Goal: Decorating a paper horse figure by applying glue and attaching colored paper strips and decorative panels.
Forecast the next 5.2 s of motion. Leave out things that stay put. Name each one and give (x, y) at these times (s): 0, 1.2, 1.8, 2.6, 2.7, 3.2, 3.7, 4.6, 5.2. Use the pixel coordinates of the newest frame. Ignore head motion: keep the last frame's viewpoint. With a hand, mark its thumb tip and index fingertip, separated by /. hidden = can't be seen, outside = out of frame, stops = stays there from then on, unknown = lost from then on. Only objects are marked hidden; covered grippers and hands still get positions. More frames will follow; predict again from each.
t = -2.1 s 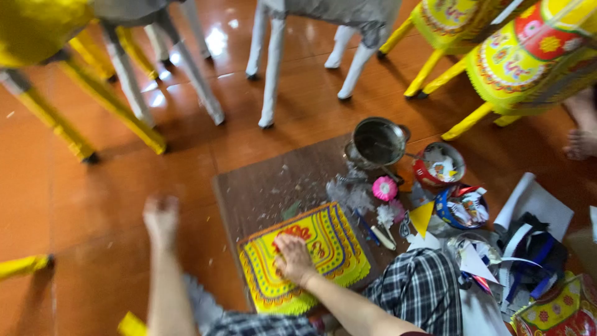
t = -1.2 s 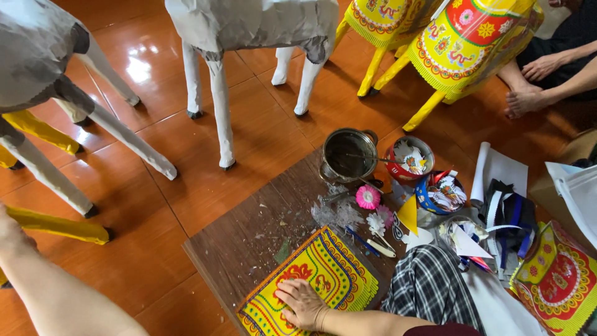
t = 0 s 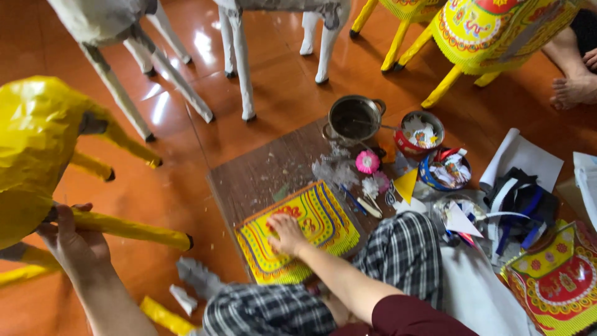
plain yellow paper horse: (33, 149) (240, 159) (227, 153) (204, 198) (197, 197) (190, 185) (182, 177) (213, 173) (205, 180)
thin dark glue brush: (370, 148) (370, 148) (370, 148) (370, 148) (370, 148) (360, 148) (349, 148) (272, 174) (104, 247)
left hand: (64, 209)/(43, 203) (196, 234)/(205, 224) (192, 259)/(170, 252) (231, 266)/(217, 265) (229, 265)/(217, 266) (221, 258)/(206, 254) (221, 253)/(210, 254) (233, 250)/(220, 250) (229, 256)/(217, 254)
right hand: (268, 235)/(266, 219) (306, 189)/(309, 182) (311, 194)/(310, 171) (312, 144)/(307, 136) (318, 141)/(314, 133) (350, 136)/(353, 132) (353, 155)/(352, 145) (298, 185)/(289, 176) (205, 237)/(192, 227)

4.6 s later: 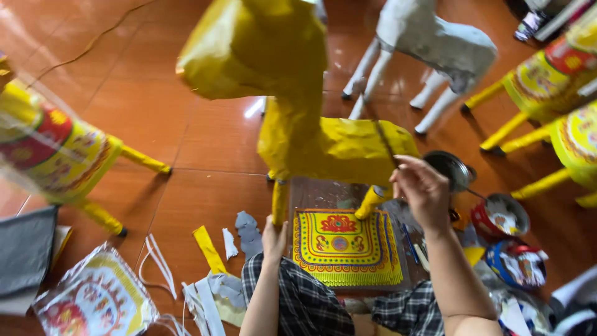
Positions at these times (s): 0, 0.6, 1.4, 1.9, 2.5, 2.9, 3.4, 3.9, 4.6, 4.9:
plain yellow paper horse: (317, 145) (307, 147) (308, 145) (310, 143) (312, 132) stops
thin dark glue brush: (387, 145) (291, 113) (314, 102) (304, 187) (409, 188) (328, 188) (304, 193) (331, 192) (394, 178) (410, 183)
right hand: (396, 169)/(393, 159) (334, 152)/(330, 141) (349, 136)/(349, 129) (326, 209)/(320, 212) (397, 212)/(393, 213) (321, 213)/(323, 210) (296, 218)/(297, 214) (331, 207)/(325, 204) (387, 214)/(384, 203) (404, 211)/(403, 197)

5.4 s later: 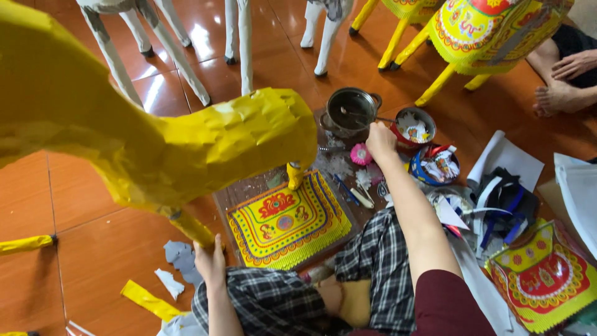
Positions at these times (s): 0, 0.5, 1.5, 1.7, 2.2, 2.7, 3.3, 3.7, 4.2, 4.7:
plain yellow paper horse: (182, 154) (181, 147) (189, 177) stops
thin dark glue brush: (359, 119) (357, 122) (305, 228) (291, 219) (302, 235) (315, 256) (302, 238) (311, 257) (358, 138) (345, 118)
gray scalloped paper cutout: (183, 260) (183, 260) (183, 260) (183, 260) (183, 260) (183, 260) (183, 260) (183, 260) (183, 260) (179, 236)
left hand: (218, 237)/(206, 234) (217, 237)/(201, 234) (273, 252)/(266, 232) (273, 257)/(266, 236) (264, 257)/(268, 237) (261, 252)/(267, 236) (261, 252)/(263, 236) (260, 250)/(261, 235) (198, 238)/(185, 248) (201, 240)/(192, 247)
right hand: (374, 135)/(374, 131) (371, 134)/(366, 138) (333, 236)/(328, 228) (311, 226)/(304, 220) (329, 236)/(316, 233) (340, 257)/(327, 254) (319, 240)/(310, 239) (335, 259)/(326, 259) (366, 153)/(362, 145) (350, 127)/(347, 127)

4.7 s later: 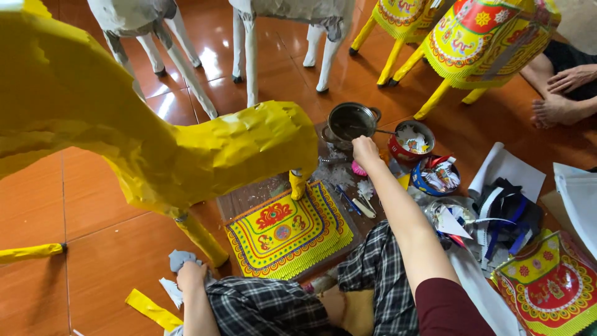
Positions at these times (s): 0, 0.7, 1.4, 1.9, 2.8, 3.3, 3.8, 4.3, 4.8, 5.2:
thin dark glue brush: (354, 139) (371, 158) stops
yellow patterned fringed paper panel: (283, 231) (283, 231) (283, 231) (283, 231) (283, 231) (283, 231) (283, 231) (285, 241) (284, 245) (287, 245)
gray scalloped paper cutout: (184, 262) (191, 275) (194, 293) (265, 250) (258, 239) (288, 247) (295, 259) (288, 263) (280, 277) (279, 280)
left hand: (205, 263)/(196, 270) (205, 271)/(196, 281) (192, 302)/(187, 295) (276, 260)/(275, 253) (282, 250)/(275, 233) (287, 248)/(283, 229) (272, 244)/(265, 223) (248, 258)/(230, 249) (260, 246)/(254, 251) (261, 240)/(262, 255)
right hand: (359, 148)/(357, 148) (338, 248)/(332, 245) (336, 250)/(330, 248) (294, 273)/(296, 257) (298, 258)/(292, 256) (300, 292)/(291, 270) (296, 274)/(290, 259) (300, 263)/(293, 255) (294, 261)/(295, 261) (292, 260)/(290, 261)

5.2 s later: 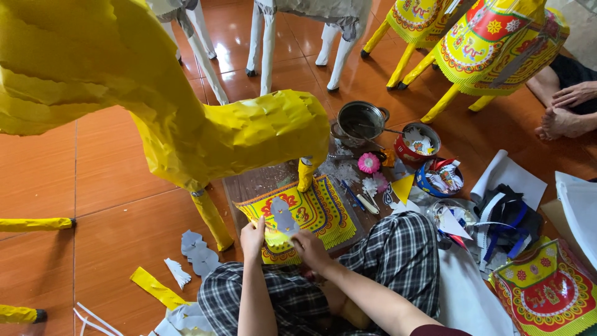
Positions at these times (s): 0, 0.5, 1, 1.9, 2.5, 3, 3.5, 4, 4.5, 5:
yellow patterned fringed paper panel: (289, 221) (290, 210) (301, 267) (262, 236) (277, 193) (274, 178) (273, 173) (265, 176) (263, 180) (264, 181)
gray scalloped paper cutout: (285, 218) (293, 207) (297, 265) (255, 241) (272, 202) (266, 189) (265, 184) hidden hidden hidden
left hand: (265, 217)/(265, 233) (230, 209)/(246, 212) (253, 240)/(253, 234) (223, 214)/(225, 218) (207, 195)/(208, 203) (204, 191)/(201, 194) (208, 186)/(210, 179) (279, 131)/(254, 122) stops
right hand: (292, 239)/(291, 240) (297, 231)/(292, 235) (278, 326)/(276, 315) (306, 206)/(297, 188) (322, 158)/(323, 159) (317, 144)/(322, 148) (313, 141)/(317, 146) (308, 144)/(313, 142) (312, 138)/(314, 140) (317, 134)/(319, 134)

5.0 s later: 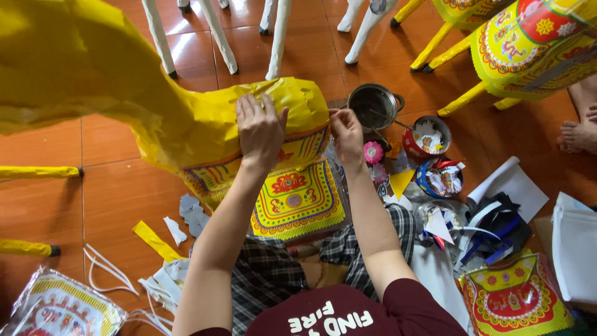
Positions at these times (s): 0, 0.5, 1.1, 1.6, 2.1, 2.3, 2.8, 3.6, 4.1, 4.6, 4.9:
plain yellow paper horse: (213, 126) (213, 126) (225, 127) (216, 123) (219, 134) (202, 147) stops
yellow patterned fringed paper panel: (261, 166) (266, 178) (269, 176) (261, 172) (255, 174) (253, 179) stops
thin white paper strip: (109, 268) (109, 268) (109, 268) (109, 268) (109, 268) (109, 268) (101, 286) (78, 289) (103, 272) (156, 218) (145, 158)
left hand: (288, 107)/(264, 93) (202, 144)/(179, 125) (215, 168)/(146, 132) (191, 170)/(131, 125) (180, 169)/(133, 137) (118, 212)/(90, 201) (135, 311)/(135, 316) (84, 319)/(80, 320) (75, 257)/(60, 246) (131, 207)/(98, 184) (52, 162)/outside
right hand: (330, 117)/(333, 117) (346, 153)/(345, 152) (254, 175)/(246, 160) (329, 154)/(327, 141) (323, 156)/(309, 139) (332, 170)/(330, 158) (225, 312)/(233, 317) (226, 296)/(234, 306) (182, 275)/(170, 271) (129, 211)/(117, 207) (67, 116)/(93, 121)

